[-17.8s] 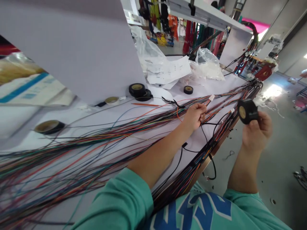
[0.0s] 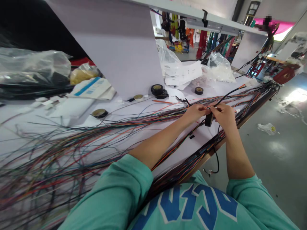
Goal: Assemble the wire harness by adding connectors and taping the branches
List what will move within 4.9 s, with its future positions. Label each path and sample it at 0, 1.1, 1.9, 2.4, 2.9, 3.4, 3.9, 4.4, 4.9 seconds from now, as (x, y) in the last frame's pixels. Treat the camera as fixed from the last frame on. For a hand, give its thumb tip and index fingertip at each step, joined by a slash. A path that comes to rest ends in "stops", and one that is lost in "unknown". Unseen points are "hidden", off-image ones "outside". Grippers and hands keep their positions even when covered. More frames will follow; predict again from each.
large black tape roll: (209, 118) (200, 108) (211, 117) (214, 110) (215, 117) (195, 113) (209, 122) (206, 121) (215, 104)
wire harness branch with white connector: (224, 98) (229, 97) (223, 93) (206, 120) (198, 128) (228, 101) (219, 89) (201, 89) (188, 93)
left hand: (211, 110)/(206, 114) (208, 122)/(207, 117) unknown
right hand: (210, 108)/(208, 108) (211, 103)/(216, 107) (207, 108)/(208, 108) (212, 114)/(209, 117) (208, 122)/(206, 126) (210, 110)/(211, 111) (209, 110)/(209, 109) (201, 121)/(206, 112) (211, 111)/(206, 106)

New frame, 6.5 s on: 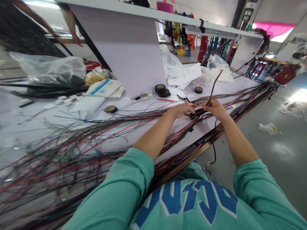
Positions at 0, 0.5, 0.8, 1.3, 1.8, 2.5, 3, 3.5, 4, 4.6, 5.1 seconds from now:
large black tape roll: (197, 114) (196, 106) (209, 121) (205, 119) (204, 119) (210, 102) (192, 106) (198, 113) (196, 112) (206, 116) (203, 116)
wire harness branch with white connector: (213, 90) (218, 89) (217, 88) (216, 88) (212, 87) (201, 87) (196, 88) (203, 83) (206, 83) (204, 83) (204, 85)
left hand: (195, 113)/(198, 108) (198, 115)/(197, 107) (210, 122)/(203, 121) (204, 115)/(205, 112) (203, 111)/(203, 110) (202, 110)/(201, 110) (199, 114)/(201, 112) (192, 109)/(188, 106) (197, 112)/(199, 110) (201, 109)/(197, 112) (201, 110)/(200, 109)
right hand: (201, 108)/(203, 106) (204, 108)/(206, 109) (203, 108)/(205, 109) (201, 107)/(204, 107) (205, 104)/(206, 103) (206, 110)/(202, 108) (201, 109)/(194, 109) (196, 103)/(197, 104) (198, 103)/(199, 105) (198, 103)/(205, 105) (197, 103)/(204, 105)

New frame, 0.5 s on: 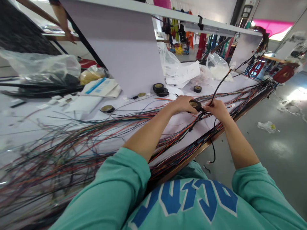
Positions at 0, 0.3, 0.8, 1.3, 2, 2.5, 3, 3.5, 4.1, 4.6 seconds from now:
large black tape roll: (195, 105) (208, 121) (204, 118) (203, 118) (209, 101) (191, 106) (197, 113) (195, 112) (205, 115) (202, 116)
wire harness branch with white connector: (217, 88) (216, 87) (215, 87) (211, 86) (200, 86) (195, 88) (201, 82) (205, 82) (203, 82) (203, 84)
left hand: (197, 115)/(195, 107) (209, 122)/(202, 120) (203, 115)/(204, 111) (202, 110)/(202, 109) (201, 110)/(200, 109) (198, 113)/(200, 111) (191, 108)/(186, 106) (196, 111)/(197, 110) (200, 109)/(196, 111) (200, 109)/(199, 108)
right hand: (202, 107)/(205, 108) (202, 107)/(204, 108) (200, 107)/(203, 107) (203, 104)/(205, 102) (205, 110)/(201, 107) (200, 109)/(193, 108) (195, 102)/(196, 104) (197, 102)/(198, 104) (197, 102)/(204, 105) (196, 102)/(203, 104)

